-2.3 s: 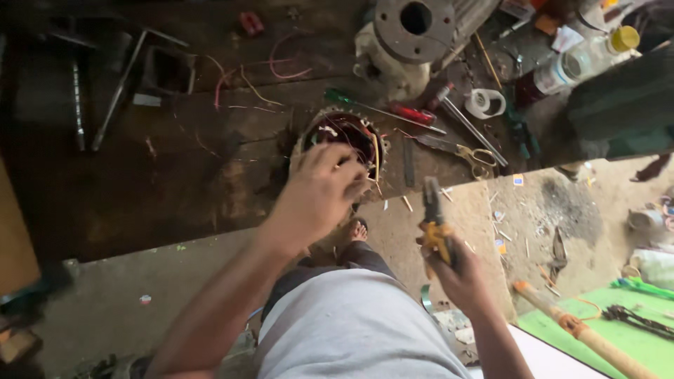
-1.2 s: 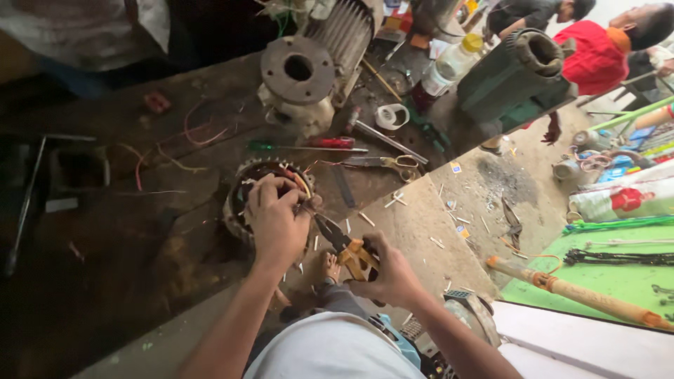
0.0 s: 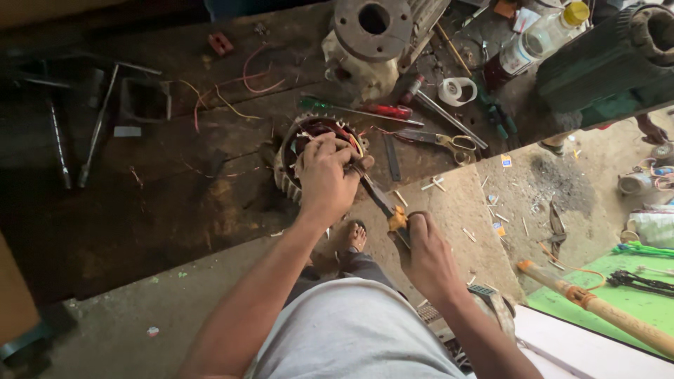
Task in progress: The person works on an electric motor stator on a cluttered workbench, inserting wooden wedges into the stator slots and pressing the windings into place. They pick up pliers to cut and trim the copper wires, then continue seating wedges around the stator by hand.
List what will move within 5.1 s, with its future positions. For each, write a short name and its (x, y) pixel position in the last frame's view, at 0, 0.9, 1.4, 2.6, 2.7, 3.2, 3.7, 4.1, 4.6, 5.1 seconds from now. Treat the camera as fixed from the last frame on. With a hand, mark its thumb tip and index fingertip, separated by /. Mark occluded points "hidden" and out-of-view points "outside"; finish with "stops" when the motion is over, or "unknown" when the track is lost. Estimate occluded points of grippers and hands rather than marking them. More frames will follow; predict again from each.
yellow-handled pliers: (394, 218) (388, 218) (389, 224) (378, 220) (377, 213) (388, 231) (374, 216) (384, 208) (392, 150) (411, 142)
finned motor stator with copper windings: (319, 156) (317, 157) (319, 156) (308, 158) (307, 157) (311, 156) (312, 157) (306, 158) (301, 166) (292, 173)
left hand: (371, 163)/(359, 161) (364, 163)/(358, 157) (366, 163)/(355, 162) (350, 165)/(339, 159) (349, 165)/(339, 163) (349, 176)/(343, 159) (355, 167)/(344, 163) (336, 169)/(326, 162) (310, 190)/(291, 174) (297, 193)/(278, 190)
right hand: (392, 233)/(408, 224) (385, 259)/(384, 210) (391, 237)/(396, 210) (369, 249)/(378, 205) (376, 244)/(383, 201) (384, 255)/(387, 222) (362, 239)/(369, 213) (375, 230)/(378, 205) (381, 173)/(377, 142) (292, 140)/(278, 115)

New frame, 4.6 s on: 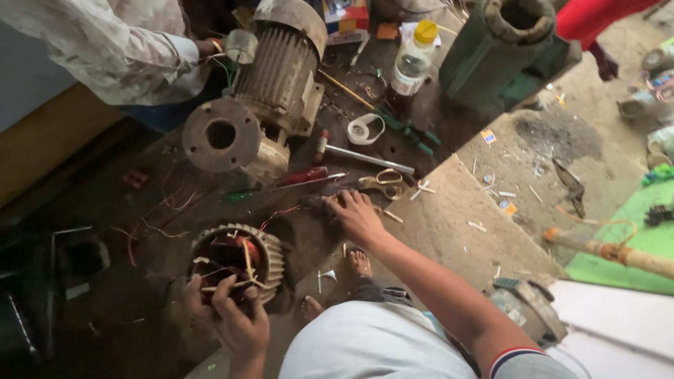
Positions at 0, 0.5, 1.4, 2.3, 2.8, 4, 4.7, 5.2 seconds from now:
finned motor stator with copper windings: (236, 265) (232, 274) (249, 255) (252, 247) (252, 248) (248, 248) stops
left hand: (251, 285)/(229, 277) (235, 298)/(226, 294) (267, 283)/(256, 275) (279, 285)/(269, 268) (281, 270)/(275, 269) (277, 269)/(269, 267) (280, 266)/(273, 269) (276, 268)/(268, 271)
right hand: (339, 221)/(323, 193) (220, 245)/(207, 220) (326, 240)/(296, 213) (293, 261)/(276, 255) (298, 247)/(291, 244) (296, 259)/(285, 254) (290, 256)/(288, 248) (290, 258)/(275, 250)

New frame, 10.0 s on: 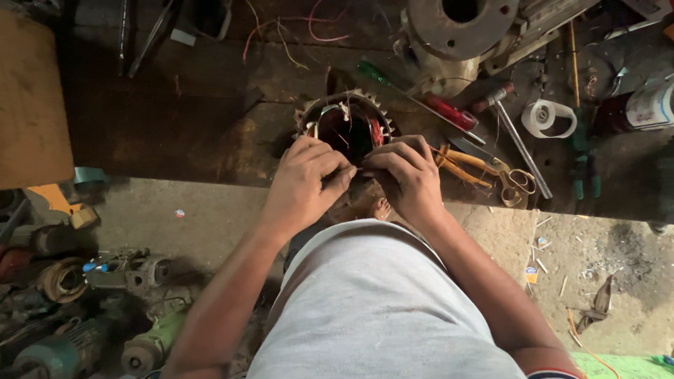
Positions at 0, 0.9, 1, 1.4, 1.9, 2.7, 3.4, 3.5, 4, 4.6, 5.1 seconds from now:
left hand: (354, 175)/(344, 170) (339, 174)/(336, 167) (337, 178)/(334, 162) (338, 171)/(336, 153) (344, 173)/(354, 159) (337, 166)/(353, 150) (331, 168)/(348, 152) (328, 172)/(346, 157) (326, 167)/(333, 153) (337, 171)/(351, 156) (346, 176)/(352, 163)
right hand: (372, 173)/(369, 160) (359, 176)/(355, 162) (366, 176)/(362, 159) (368, 172)/(367, 157) (377, 176)/(380, 162) (379, 178)/(381, 163) (375, 181)/(377, 162) (371, 184)/(372, 164) (365, 189)/(362, 165) (374, 176)/(370, 154) (378, 173)/(375, 157)

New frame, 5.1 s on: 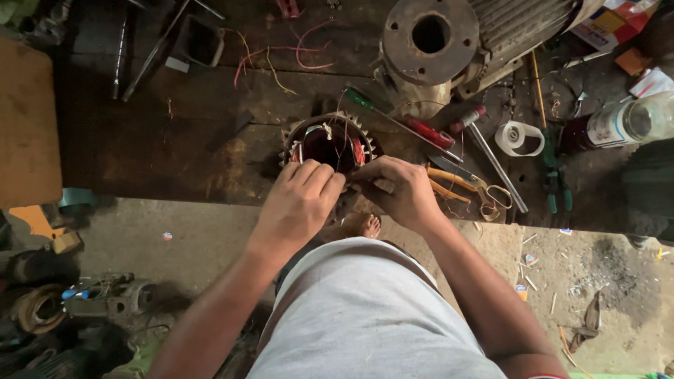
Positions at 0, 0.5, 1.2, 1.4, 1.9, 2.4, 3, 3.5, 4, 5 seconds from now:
left hand: (332, 193)/(337, 181) (327, 188)/(332, 176) (331, 192)/(336, 174) (319, 198)/(327, 186) (307, 201)/(317, 186) (307, 201)/(319, 192) (312, 204)/(318, 198) (302, 217)/(320, 200) (302, 203)/(318, 196) (318, 193)/(324, 176)
right hand: (363, 190)/(360, 175) (357, 190)/(356, 173) (364, 188)/(361, 173) (367, 188)/(363, 174) (367, 202)/(356, 186) (364, 201)/(357, 191) (376, 210)/(354, 201) (367, 221)/(351, 208) (365, 220)/(352, 207) (376, 207)/(382, 180)

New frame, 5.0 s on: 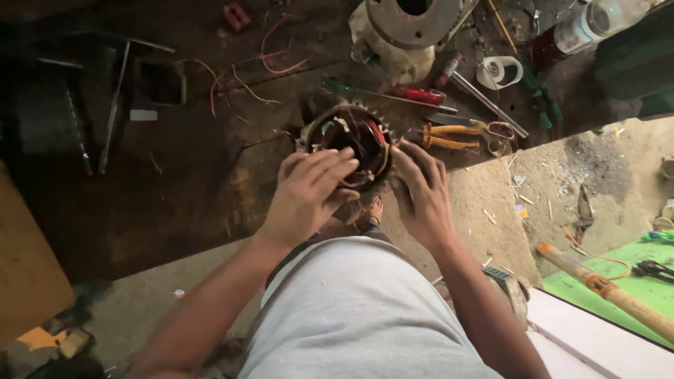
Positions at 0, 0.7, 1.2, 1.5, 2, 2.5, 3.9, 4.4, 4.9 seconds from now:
left hand: (343, 188)/(343, 170) (268, 130)/(273, 121) (263, 202)/(267, 199) (255, 201)/(260, 195) (256, 182)/(263, 177) (273, 187)/(276, 183) stops
right hand: (398, 180)/(397, 152) (389, 214)/(388, 197) (406, 215)/(405, 206) (388, 209)/(389, 201) (391, 200)/(396, 186) (401, 203)/(414, 186) (401, 205)/(410, 185) stops

